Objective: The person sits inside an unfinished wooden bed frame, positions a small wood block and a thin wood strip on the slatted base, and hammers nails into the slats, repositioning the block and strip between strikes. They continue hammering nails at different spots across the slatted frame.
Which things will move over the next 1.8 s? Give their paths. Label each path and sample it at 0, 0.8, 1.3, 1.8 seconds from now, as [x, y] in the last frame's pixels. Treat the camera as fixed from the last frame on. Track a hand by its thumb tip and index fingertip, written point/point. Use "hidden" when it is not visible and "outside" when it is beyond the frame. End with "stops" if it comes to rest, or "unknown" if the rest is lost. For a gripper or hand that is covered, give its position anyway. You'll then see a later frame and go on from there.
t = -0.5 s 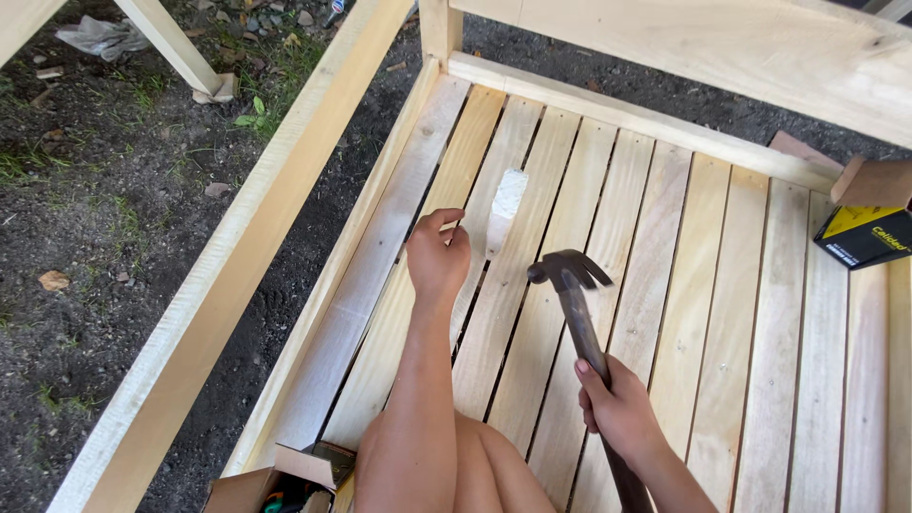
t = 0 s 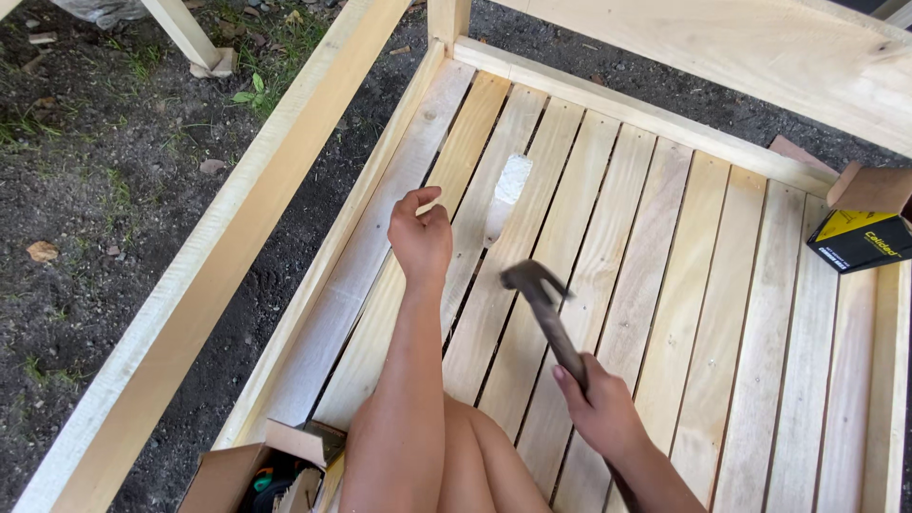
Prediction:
claw hammer: [557, 336] [558, 379] [700, 337] [554, 338]
left hand: [437, 211]/[437, 193] [428, 210]/[419, 186] [422, 209]/[418, 186] [435, 209]/[435, 188]
right hand: [563, 371]/[577, 371] [563, 413]/[573, 415] [625, 390]/[615, 386] [553, 359]/[558, 384]

